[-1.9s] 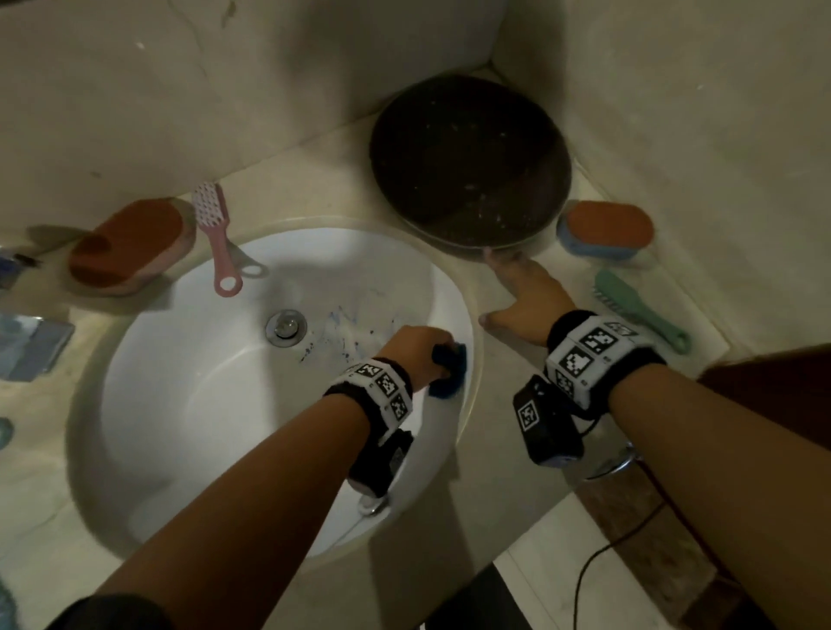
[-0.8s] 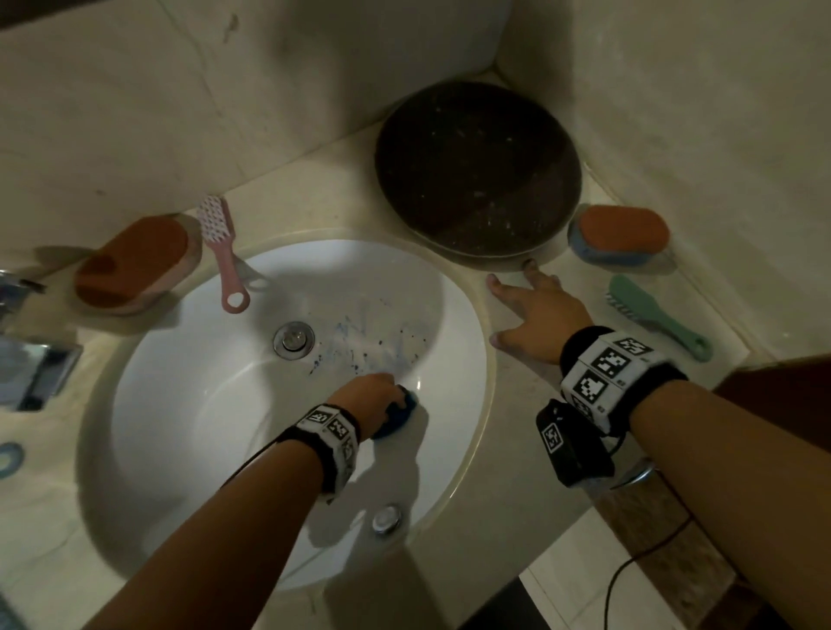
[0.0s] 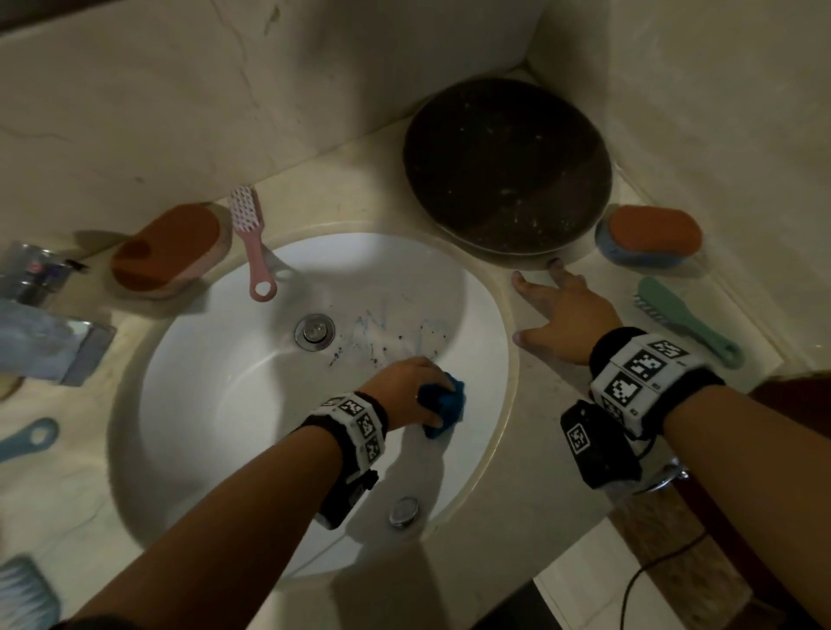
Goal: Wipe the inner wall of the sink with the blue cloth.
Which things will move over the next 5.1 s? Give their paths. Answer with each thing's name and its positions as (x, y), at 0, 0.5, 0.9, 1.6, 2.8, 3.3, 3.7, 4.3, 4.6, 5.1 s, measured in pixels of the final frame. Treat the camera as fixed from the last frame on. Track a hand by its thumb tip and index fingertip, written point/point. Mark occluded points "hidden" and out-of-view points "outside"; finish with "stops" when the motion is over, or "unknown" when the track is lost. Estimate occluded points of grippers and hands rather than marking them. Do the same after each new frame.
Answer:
blue cloth: (444, 403) (403, 414) (418, 386) (445, 360) (459, 343) (433, 304) (421, 300) (446, 361) (404, 344) (390, 361)
left hand: (440, 417)/(449, 384) (390, 413)/(409, 397) (415, 389)/(426, 362) (436, 381)/(455, 347) (440, 360)/(465, 332) (427, 330)/(442, 292) (414, 320)/(420, 280) (447, 378)/(452, 359) (400, 357)/(410, 340) (384, 373)/(396, 352)

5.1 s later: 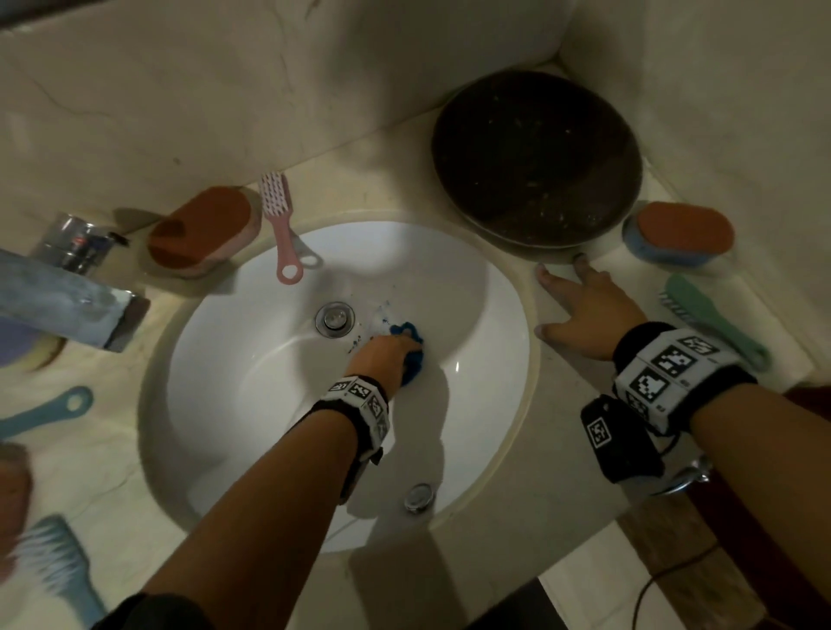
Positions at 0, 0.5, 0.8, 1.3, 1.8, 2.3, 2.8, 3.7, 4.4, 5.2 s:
blue cloth: (409, 351) (390, 358) (411, 366) (405, 345) (389, 351) (348, 337) (398, 334) (434, 301) (308, 348) (316, 332)
left hand: (403, 361)/(415, 342) (378, 364)/(391, 353) (397, 388)/(403, 370) (404, 371)/(419, 340) (386, 375)/(397, 345) (352, 358)/(358, 329) (403, 365)/(409, 334) (435, 315)/(432, 298) (339, 344)/(320, 333) (320, 341)/(303, 321)
right hand: (534, 327)/(540, 263) (504, 303)/(505, 252) (398, 222)/(368, 174) (393, 204)/(366, 183) (387, 203)/(366, 187) (395, 205)/(362, 181) (375, 194)/(350, 172) stops

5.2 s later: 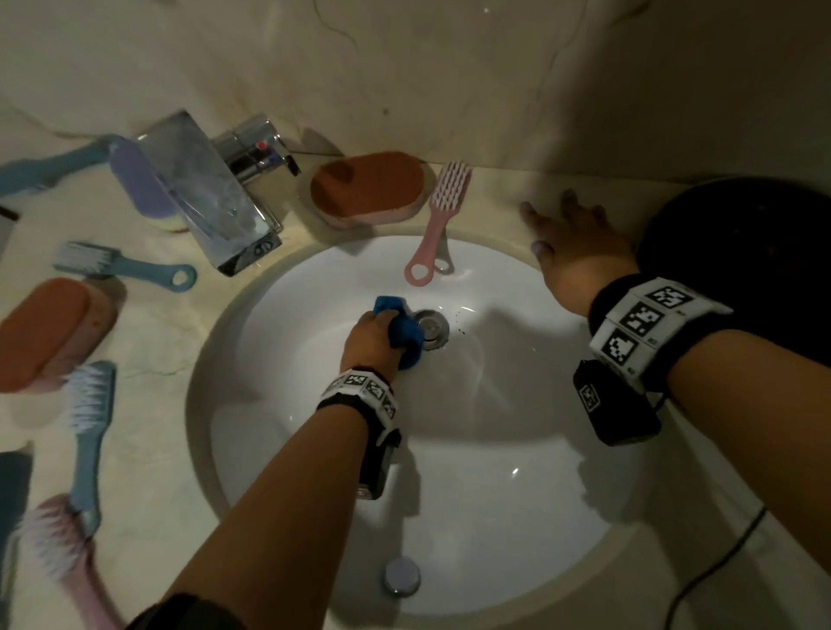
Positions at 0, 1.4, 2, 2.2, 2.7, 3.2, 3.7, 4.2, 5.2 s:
blue cloth: (403, 330) (453, 327) (423, 325) (422, 333) (469, 391) (461, 354) (437, 326) (409, 330) (402, 323)
left hand: (401, 341)/(397, 312) (456, 328)/(451, 310) (422, 326)/(414, 296) (421, 337)/(418, 307) (463, 393)/(474, 372) (457, 354)/(462, 328) (435, 322)/(427, 310) (405, 327)/(391, 313) (399, 323)/(395, 305)

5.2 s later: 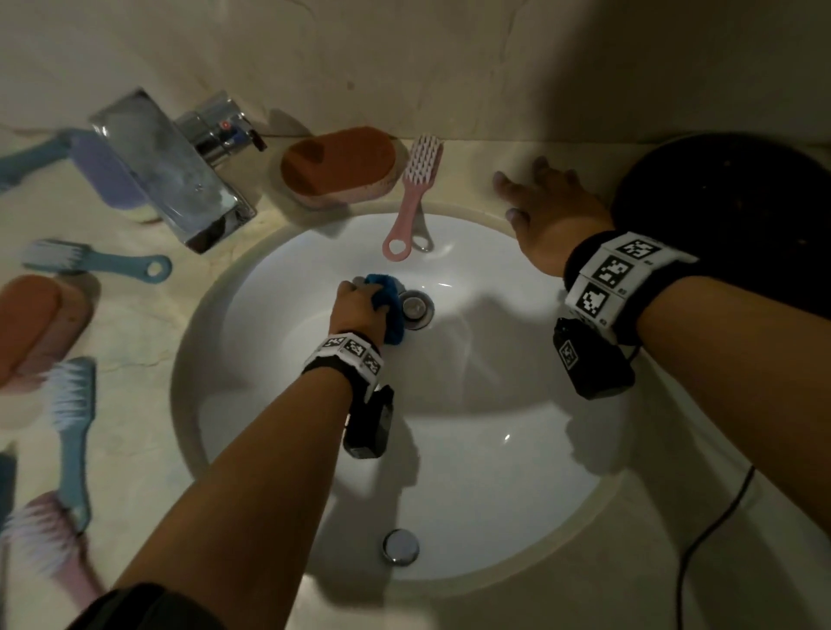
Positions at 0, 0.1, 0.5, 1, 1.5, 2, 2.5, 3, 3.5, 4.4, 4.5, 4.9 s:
blue cloth: (387, 305) (399, 309) (392, 356) (434, 393) outside hidden hidden hidden hidden hidden hidden hidden
left hand: (383, 305)/(378, 288) (396, 308)/(390, 293) (385, 338)/(382, 334) (418, 387)/(406, 344) outside unknown
right hand: (512, 208)/(499, 173) (508, 210)/(495, 175) (518, 218)/(505, 176) (528, 323)/(489, 305) outside unknown

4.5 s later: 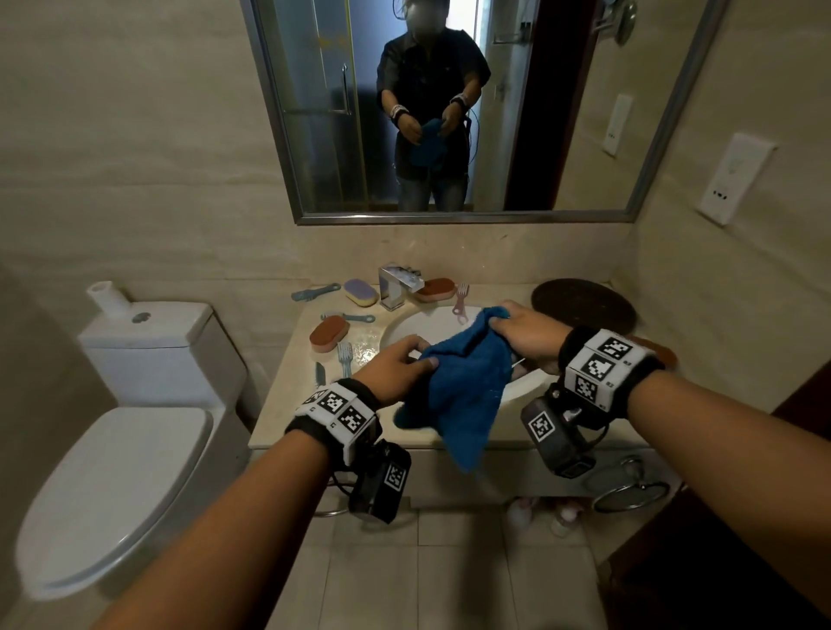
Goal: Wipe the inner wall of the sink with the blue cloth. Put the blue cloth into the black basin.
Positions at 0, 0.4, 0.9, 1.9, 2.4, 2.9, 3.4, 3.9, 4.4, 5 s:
blue cloth: (462, 383) (455, 393) (459, 376) (477, 356) (490, 353) (553, 355) (548, 314) (549, 288) (568, 282) (573, 288)
left hand: (437, 359)/(435, 359) (437, 365)/(444, 347) (439, 335)/(441, 330) (460, 371)/(449, 346) (446, 345)/(461, 331) (524, 368)/(532, 342) (525, 315)/(529, 301) (531, 288)/(534, 276) (549, 281)/(552, 272) (555, 286)/(555, 279)
right hand: (484, 319)/(476, 329) (482, 356)/(469, 337) (483, 348)/(471, 342) (491, 316)/(488, 322) (516, 346)/(498, 326) (578, 366)/(582, 339) (571, 311)/(571, 301) (575, 291)/(566, 284) (591, 285)/(581, 276) (594, 291)/(585, 286)

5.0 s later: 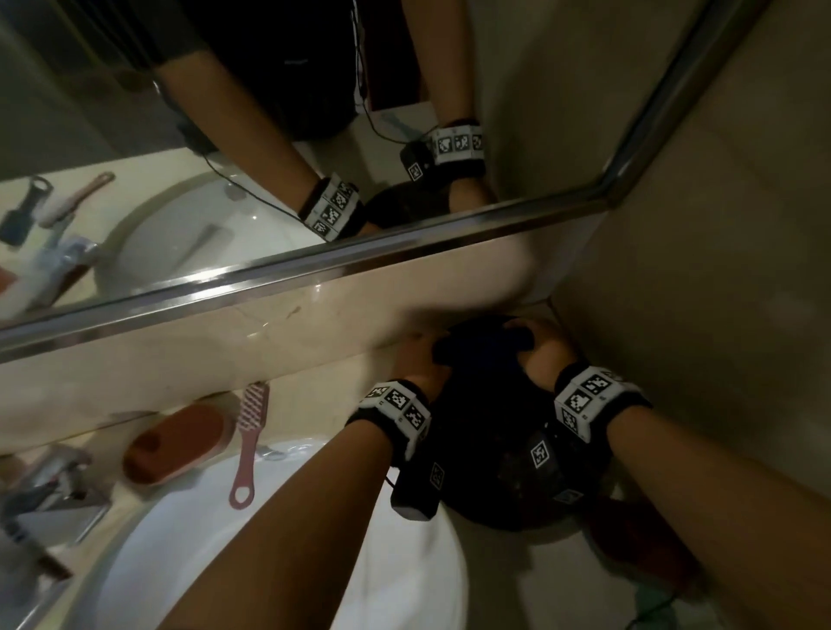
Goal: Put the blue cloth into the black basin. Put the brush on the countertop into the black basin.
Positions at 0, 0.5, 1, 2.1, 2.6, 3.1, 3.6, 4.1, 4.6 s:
blue cloth: (483, 346) (488, 345) (475, 370) stops
left hand: (446, 366)/(445, 331) (448, 366)/(444, 337) (388, 418)/(373, 347) outside outside outside outside outside outside
right hand: (523, 354)/(505, 331) (527, 358)/(521, 330) (527, 391)/(521, 334) outside outside outside outside outside outside

